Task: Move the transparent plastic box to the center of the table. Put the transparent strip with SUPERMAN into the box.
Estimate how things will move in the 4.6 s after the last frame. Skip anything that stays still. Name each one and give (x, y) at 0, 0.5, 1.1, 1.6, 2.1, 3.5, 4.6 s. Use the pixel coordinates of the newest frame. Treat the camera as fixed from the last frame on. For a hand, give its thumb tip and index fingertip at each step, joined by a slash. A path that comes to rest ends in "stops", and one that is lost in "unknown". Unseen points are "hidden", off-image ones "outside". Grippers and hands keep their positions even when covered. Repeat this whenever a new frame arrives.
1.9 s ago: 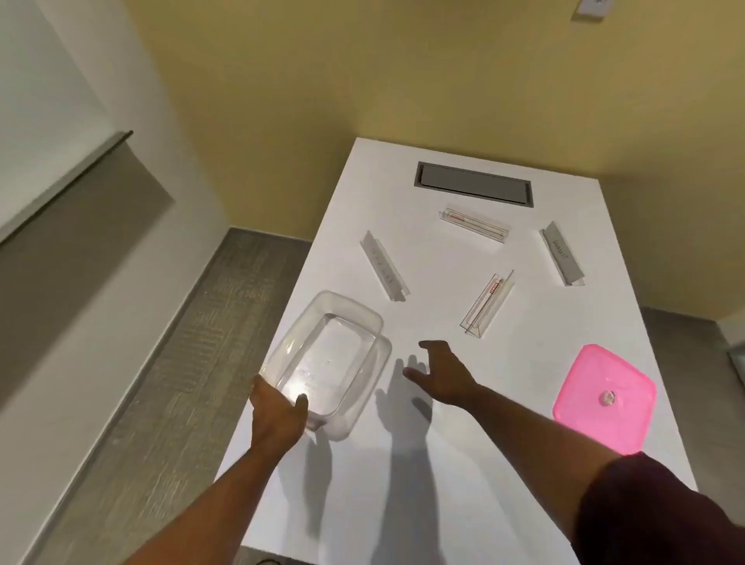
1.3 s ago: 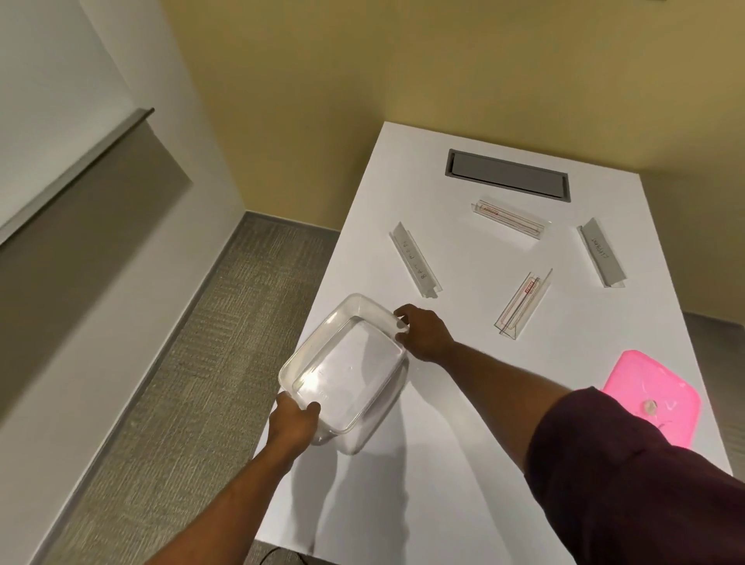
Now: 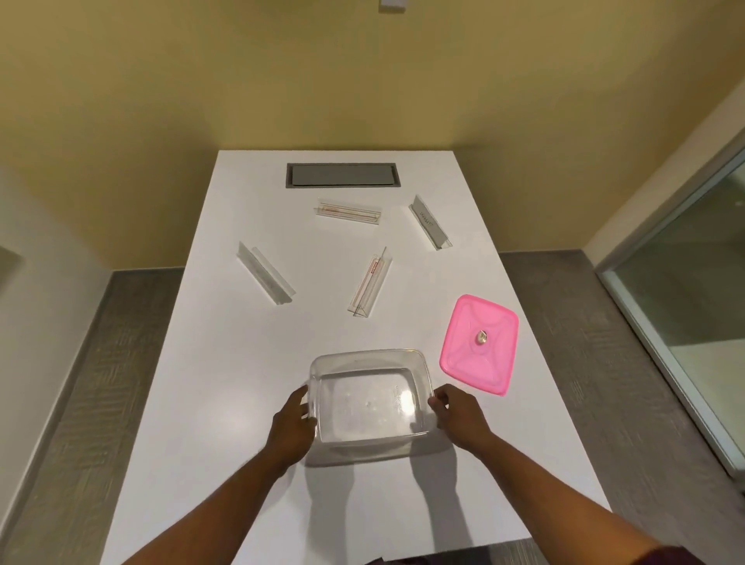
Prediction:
transparent SUPERMAN strip: (370, 283) (370, 283) (370, 283) (370, 283) (369, 288) (365, 309) (369, 385)
left hand: (307, 422)/(309, 387) (319, 407)/(303, 394) (308, 338)/(303, 333) (346, 302)/(347, 309) (360, 297)/(359, 298) (332, 286)/(337, 305) (328, 380)/(337, 364)
right hand: (432, 400)/(436, 407) (426, 391)/(437, 397) (409, 323)/(411, 331) (388, 263)/(398, 257) (383, 265)/(386, 253) (400, 291)/(393, 280) (411, 395)/(413, 382)

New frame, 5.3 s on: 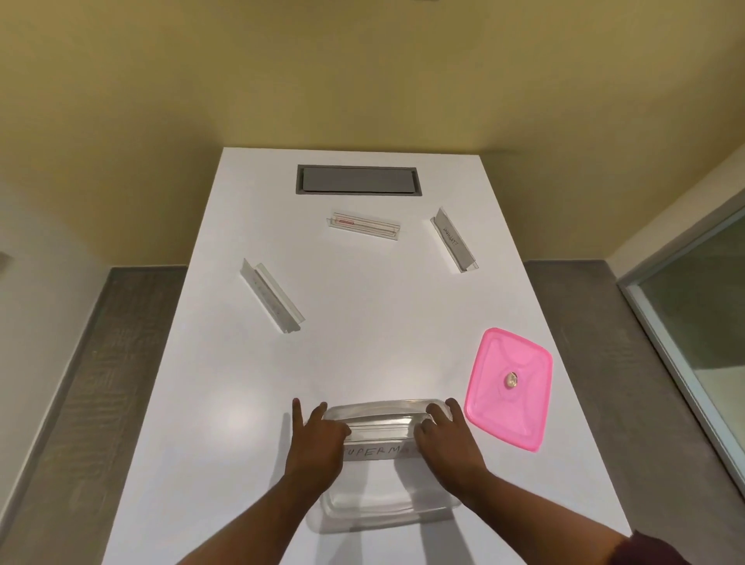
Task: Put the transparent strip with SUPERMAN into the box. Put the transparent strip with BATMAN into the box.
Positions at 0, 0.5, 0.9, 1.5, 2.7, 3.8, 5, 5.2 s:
transparent BATMAN strip: (271, 296) (271, 296) (271, 296) (271, 296) (271, 296) (307, 311) (393, 381) (388, 419)
left hand: (335, 442)/(348, 432) (338, 441)/(349, 430) (333, 440)/(348, 429) (333, 439)/(347, 425) (251, 296)/(239, 291) (276, 286)/(263, 270) (378, 417)/(371, 394) (358, 438)/(357, 415)
right hand: (451, 447)/(441, 446) (438, 446)/(425, 427) (435, 441)/(422, 426) (436, 444)/(421, 430) (316, 333)/(320, 334) (321, 336)/(316, 338) (416, 402)/(441, 356) (427, 410)/(438, 352)

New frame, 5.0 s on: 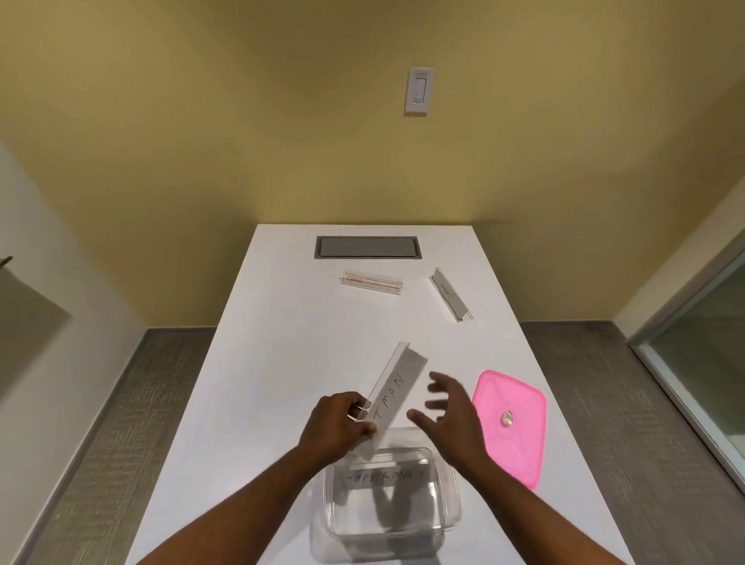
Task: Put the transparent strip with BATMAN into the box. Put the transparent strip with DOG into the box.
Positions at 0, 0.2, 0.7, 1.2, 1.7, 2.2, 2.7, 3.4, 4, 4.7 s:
transparent BATMAN strip: (388, 397) (382, 428) (383, 467) (383, 501) (382, 512) stops
transparent DOG strip: (371, 282) (371, 282) (371, 282) (371, 282) (371, 282) (371, 282) (371, 282) (371, 282) (366, 279) (374, 310)
left hand: (374, 429)/(369, 410) (357, 449)/(357, 430) (354, 469)/(361, 446) (343, 487)/(360, 476) (344, 493)/(358, 487) (352, 504)/(364, 486) (357, 426)/(363, 425) (329, 366)/(320, 347) (325, 365)/(320, 342) (323, 360)/(321, 345)
right hand: (407, 414)/(428, 376) (416, 422)/(423, 368) (421, 471)/(411, 433) (430, 504)/(415, 475) (436, 508)/(424, 496) (434, 501)/(422, 490) (399, 427)/(405, 433) (394, 312)/(395, 316) (371, 287)/(376, 269) (380, 322)/(384, 300)

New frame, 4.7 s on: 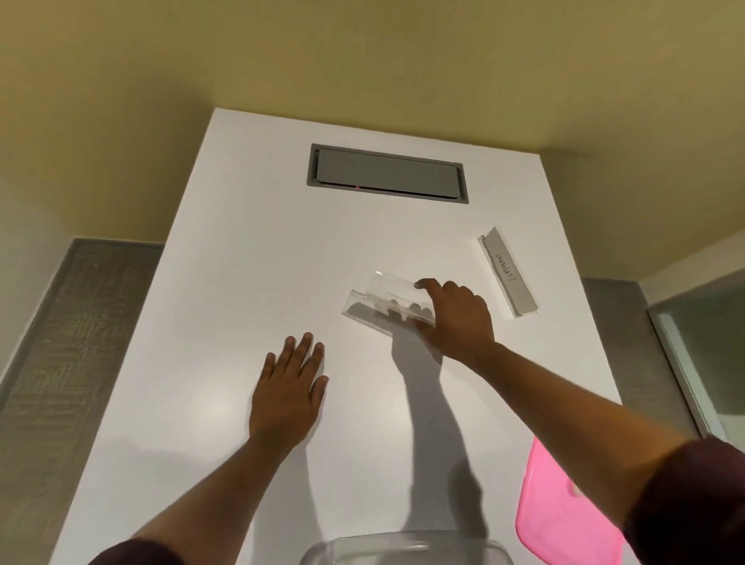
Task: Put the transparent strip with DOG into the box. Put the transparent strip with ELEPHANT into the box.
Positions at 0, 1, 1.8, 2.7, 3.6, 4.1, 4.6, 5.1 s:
transparent DOG strip: (405, 301) outside outside outside hidden hidden hidden hidden
transparent ELEPHANT strip: (508, 273) (508, 273) (508, 273) (508, 273) (508, 273) (505, 265) (504, 279) (462, 344)
left hand: (320, 377)/(316, 346) outside/(404, 560) outside outside (363, 421)/(360, 377) (357, 388)/(353, 347) (358, 387)/(351, 349) (421, 380)/(393, 364)
right hand: (414, 325)/(423, 288) outside/(473, 539) outside outside (515, 354)/(513, 357) (501, 300)/(515, 267) (519, 304)/(529, 267) (474, 390)/(472, 370)

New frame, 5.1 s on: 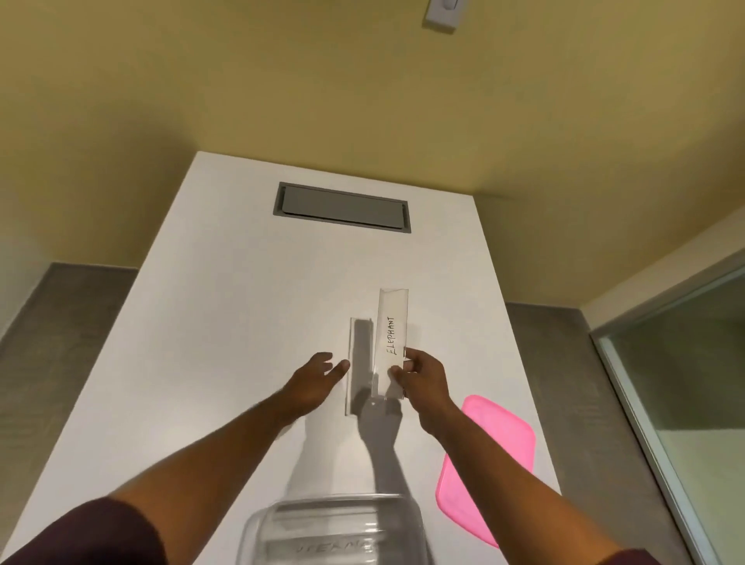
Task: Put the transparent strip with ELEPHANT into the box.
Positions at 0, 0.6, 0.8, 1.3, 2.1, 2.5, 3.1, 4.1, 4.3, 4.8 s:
transparent ELEPHANT strip: (392, 341) (355, 443) (356, 475) (354, 552) outside (346, 558) (341, 553) outside stops
left hand: (348, 361)/(332, 355) (354, 455)/(343, 430) (352, 487)/(342, 456) (334, 547)/(349, 512) (295, 564)/(308, 534) (282, 560)/(303, 540) (279, 551)/(304, 527) (386, 525)/(391, 517) (435, 516)/(443, 512) (476, 492)/(453, 465)
right hand: (395, 373)/(395, 359) (355, 499)/(358, 468) (348, 532)/(353, 495) (377, 544)/(381, 482) (380, 564)/(372, 519) (393, 550)/(383, 535) (392, 538)/(378, 526) (447, 512)/(444, 512) (486, 520)/(488, 503) (545, 489)/(532, 504)

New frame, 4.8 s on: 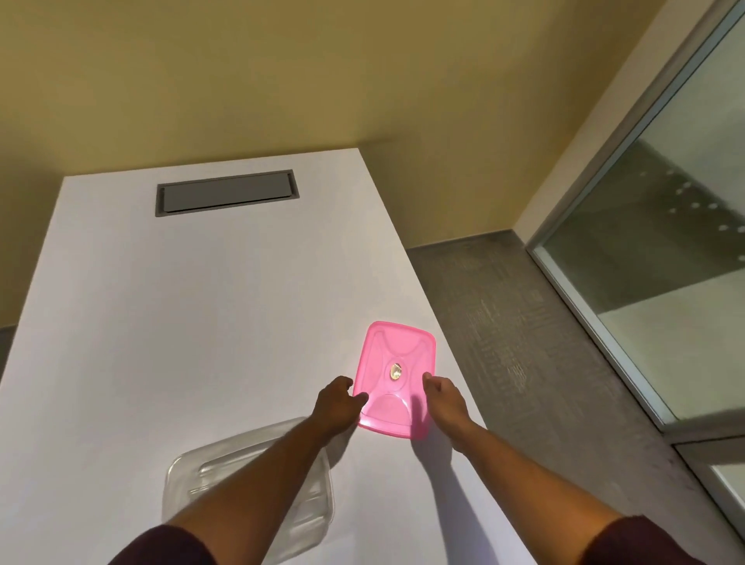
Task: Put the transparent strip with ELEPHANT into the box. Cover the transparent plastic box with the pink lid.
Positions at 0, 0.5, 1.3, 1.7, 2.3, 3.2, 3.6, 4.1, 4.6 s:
pink plastic lid: (395, 377) (396, 379) (355, 354) (292, 375) (252, 433) (257, 495) (259, 488) stops
left hand: (365, 394)/(350, 382) (384, 384)/(358, 372) (346, 372)/(333, 363) (278, 405)/(265, 392) (166, 459)/(158, 441) (165, 542)/(154, 546) (167, 527)/(153, 539) (158, 473)/(167, 485) (161, 472)/(168, 489)
right hand: (428, 375)/(421, 390) (429, 371)/(440, 390) (408, 372)/(420, 361) (345, 392)/(362, 368) (309, 408)/(317, 390) (308, 460)/(310, 431) (312, 458)/(319, 445) (314, 432)/(322, 440) (316, 430)/(323, 448)

